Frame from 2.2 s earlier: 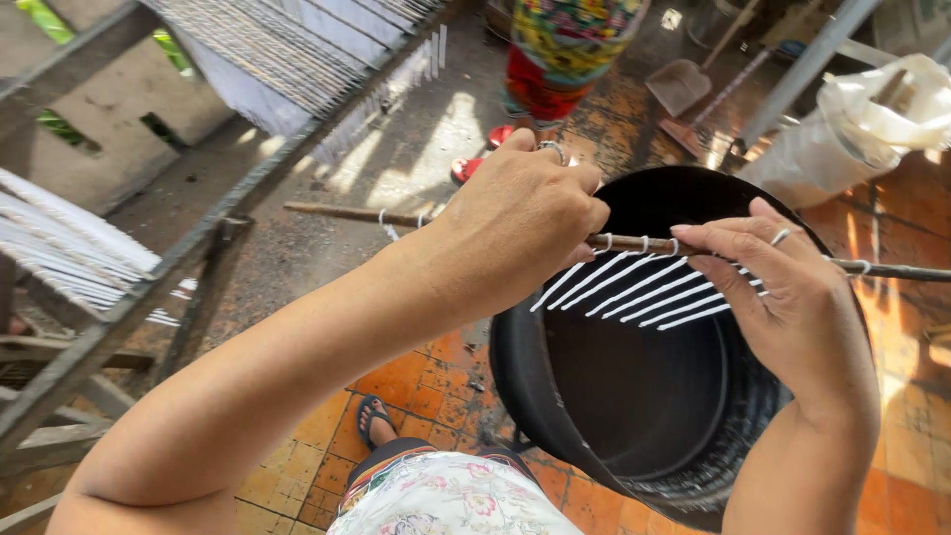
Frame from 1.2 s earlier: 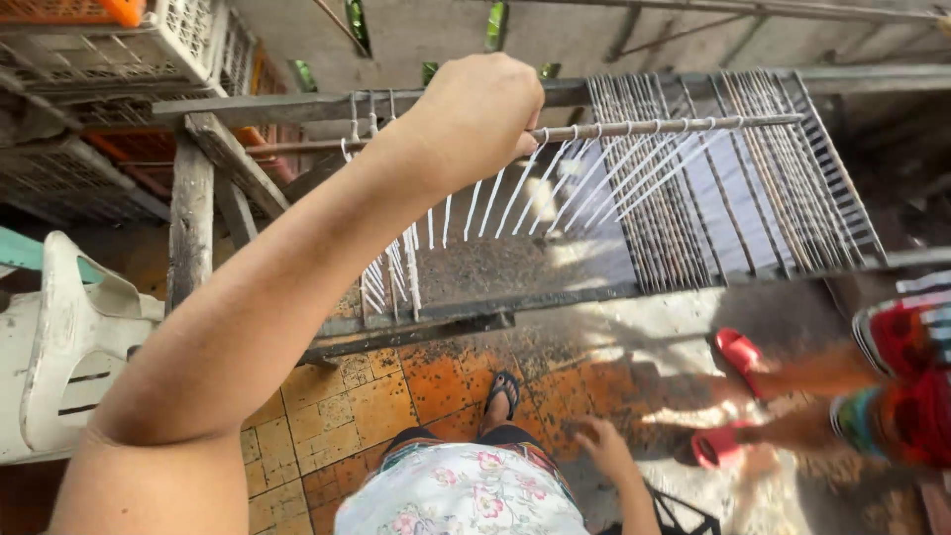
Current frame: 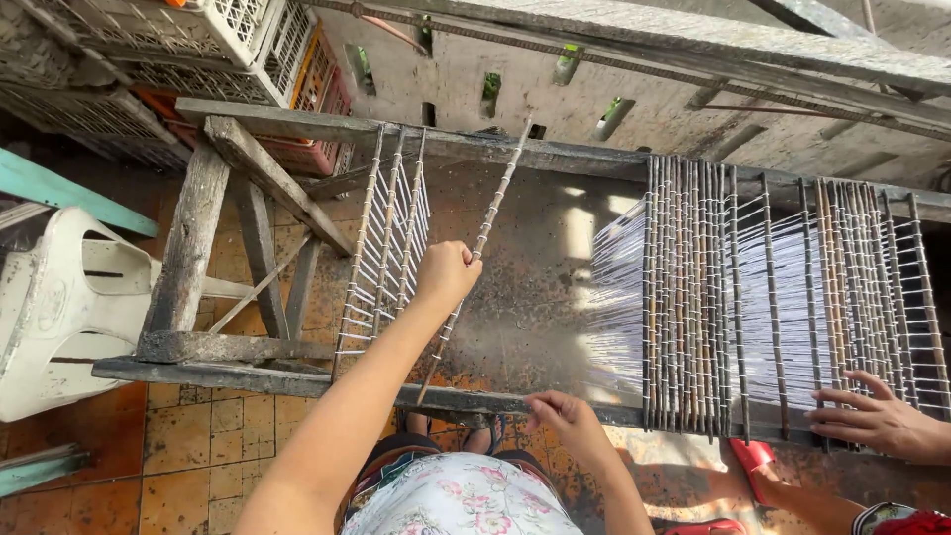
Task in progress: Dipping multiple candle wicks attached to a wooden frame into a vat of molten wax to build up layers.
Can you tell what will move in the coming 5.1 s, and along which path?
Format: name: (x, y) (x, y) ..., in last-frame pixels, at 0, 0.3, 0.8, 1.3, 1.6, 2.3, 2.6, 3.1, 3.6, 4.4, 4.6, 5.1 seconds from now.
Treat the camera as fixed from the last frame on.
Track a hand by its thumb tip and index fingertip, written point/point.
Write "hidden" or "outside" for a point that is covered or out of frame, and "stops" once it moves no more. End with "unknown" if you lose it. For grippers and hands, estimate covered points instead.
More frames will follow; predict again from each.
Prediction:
wooden rod with white wicks: (477, 256) (451, 266) (431, 266) (431, 265) (425, 264) (425, 264) (425, 264) (425, 264) (425, 264) (425, 264) (425, 264) hidden
dark rod with white wicks: (648, 293) (648, 293) (648, 293) (648, 293) (648, 293) (648, 293) (647, 288) (628, 283) (640, 412) outside hidden hidden
left hand: (477, 261)/(467, 275) (455, 267)/(443, 280) (433, 270)/(423, 282) (435, 271)/(420, 274) (493, 273)/(482, 265) (661, 334)/(641, 322) (654, 333)/(640, 330) (626, 324)/(623, 319) (598, 471)/(600, 447) outside outside unknown
right hand: (534, 401)/(520, 404) (514, 372)/(505, 369) (502, 373)/(493, 370) (497, 381)/(490, 378) (548, 380)/(545, 369) (661, 391)/(666, 360) (661, 390)/(664, 361) (663, 417)/(675, 387) outside outside unknown

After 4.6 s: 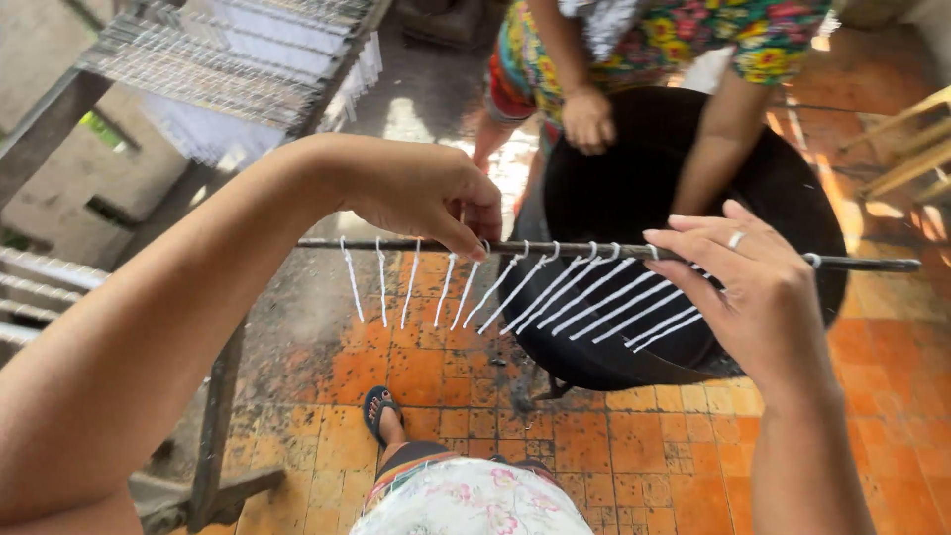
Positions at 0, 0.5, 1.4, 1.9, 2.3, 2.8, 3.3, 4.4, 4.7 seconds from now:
dark rod with white wicks: (602, 251) (834, 261) (891, 175) (924, 192) (744, 190) (626, 240) (606, 271) (613, 259) (623, 269)
left hand: (479, 257)/(480, 251) (778, 265)/(774, 233) (878, 177)/(880, 162) (880, 191)/(879, 180) (736, 190)/(736, 184) (609, 237)/(617, 239) (586, 271)/(596, 269) (606, 260)/(603, 257) (618, 270)/(616, 267)
right hand: (653, 260)/(652, 236) (886, 300)/(896, 271) outside outside (866, 235)/(877, 204) (740, 294)/(735, 280) (699, 288)/(694, 276) (757, 298)/(760, 271) unknown

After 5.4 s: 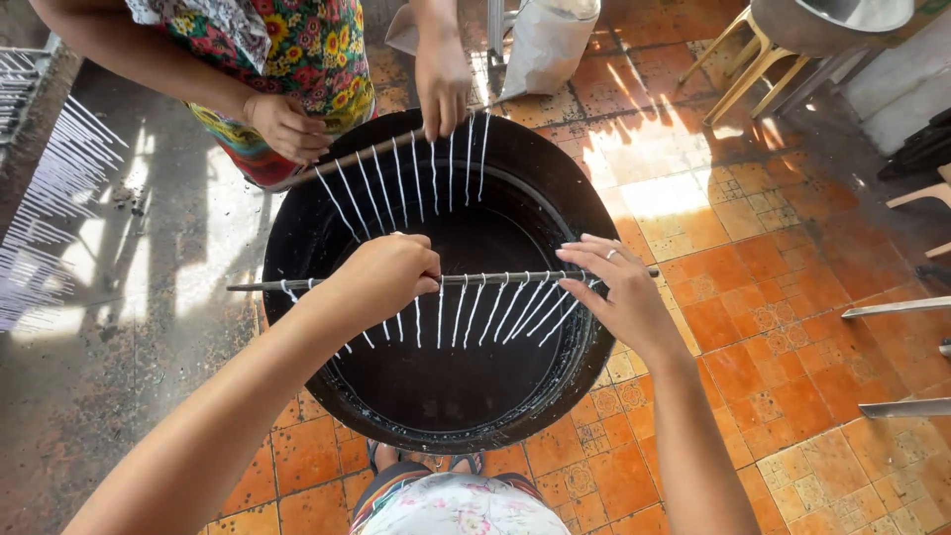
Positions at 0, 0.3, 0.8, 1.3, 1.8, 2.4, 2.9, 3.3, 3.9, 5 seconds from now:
dark rod with white wicks: (443, 279) (448, 285) (463, 299) (472, 313) (466, 332) (450, 248) (445, 299) (444, 306) (444, 309) (452, 241)
left hand: (431, 284)/(433, 280) (438, 284)/(437, 280) (442, 292)/(440, 272) (432, 319)/(431, 297) (457, 336)/(456, 328) (441, 253)/(435, 256) (427, 304)/(437, 301) (431, 310)/(434, 309) (434, 314)/(437, 309) (444, 249)/(442, 242)
right hand: (562, 283)/(558, 257) (588, 288)/(581, 273) (594, 299)/(582, 286) (598, 312)/(585, 301) (570, 333)/(561, 320) (519, 336)/(513, 334) (488, 350)/(484, 320) (487, 348)/(484, 320) (486, 350)/(484, 324) (528, 248)/(522, 221)

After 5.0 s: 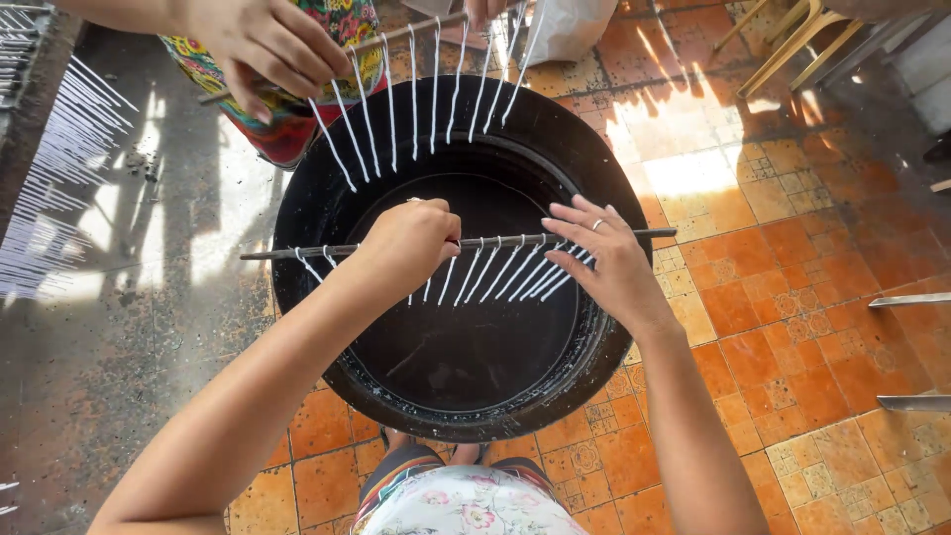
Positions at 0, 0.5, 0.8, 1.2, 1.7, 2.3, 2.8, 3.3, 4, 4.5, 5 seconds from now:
dark rod with white wicks: (459, 244) (479, 293) (478, 302) (488, 315) (487, 319) (496, 331) (463, 234) (451, 277) (453, 293) (444, 267) (447, 260)
left hand: (451, 250)/(448, 243) (470, 294)/(472, 286) (474, 303)/(474, 292) (385, 321)/(388, 298) (408, 332)/(411, 296) (481, 339)/(480, 328) (454, 241)/(452, 233) (436, 281)/(446, 278) (432, 303)/(446, 295) (435, 269)/(433, 272) (446, 266)/(446, 254)
right hand: (545, 254)/(540, 223) (587, 301)/(578, 285) (590, 307)/(581, 290) (608, 316)/(594, 304) (599, 319)/(585, 308) (569, 334)/(560, 322) (529, 336)/(527, 309) (504, 329)/(501, 316) (498, 348)/(493, 335) (509, 348)/(506, 338) (590, 266)/(586, 243)

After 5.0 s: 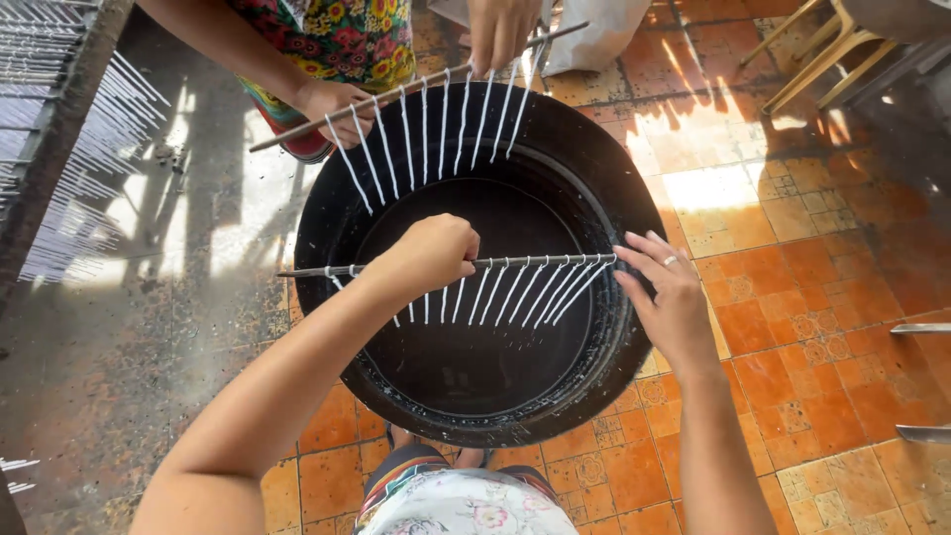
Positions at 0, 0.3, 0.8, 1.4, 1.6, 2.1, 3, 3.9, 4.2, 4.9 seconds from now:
dark rod with white wicks: (470, 265) (493, 288) (503, 298) (508, 310) (509, 313) (486, 268) (471, 321) (476, 254) (489, 241) (523, 312)
left hand: (468, 270)/(468, 258) (483, 293)/(488, 280) (494, 301)/(498, 289) (500, 312)/(502, 306) (500, 313)/(503, 310) (474, 274)/(476, 265) (453, 326)/(463, 324) (467, 261)/(466, 256) (480, 247)/(482, 237) (514, 311)/(513, 305)
right hand: (614, 277)/(611, 254) (628, 294)/(618, 279) (627, 306)/(620, 290) (607, 312)/(604, 293) (604, 313)/(603, 291) (579, 328)/(577, 314) (517, 370)/(515, 353) (553, 321)/(554, 301) (569, 260)/(569, 230) (598, 319)/(558, 305)

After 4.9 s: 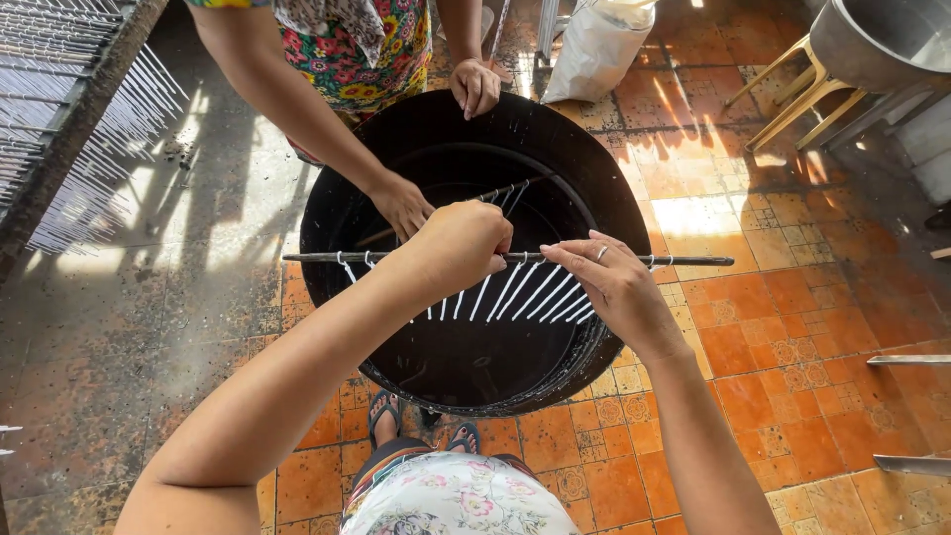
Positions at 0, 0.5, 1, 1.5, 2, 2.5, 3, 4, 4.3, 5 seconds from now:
dark rod with white wicks: (508, 259) (510, 267) (516, 282) (501, 281) (486, 272) (475, 245) (464, 297) (464, 246) (475, 204) (499, 253)
left hand: (500, 260)/(500, 254) (528, 266)/(526, 252) (507, 288)/(508, 275) (504, 283)/(494, 274) (478, 271)/(480, 277) (458, 250)/(471, 250) (448, 301)/(459, 301) (453, 245)/(456, 248) (462, 199)/(464, 204) (492, 259)/(491, 252)
right hand: (575, 267)/(540, 249) (574, 276)/(543, 253) (577, 290)/(547, 273) (563, 296)/(552, 269) (539, 318)/(530, 296) (516, 318)/(508, 302) (499, 334)/(492, 318) (508, 328)/(501, 310) (553, 236)/(550, 216) (554, 260)/(543, 245)

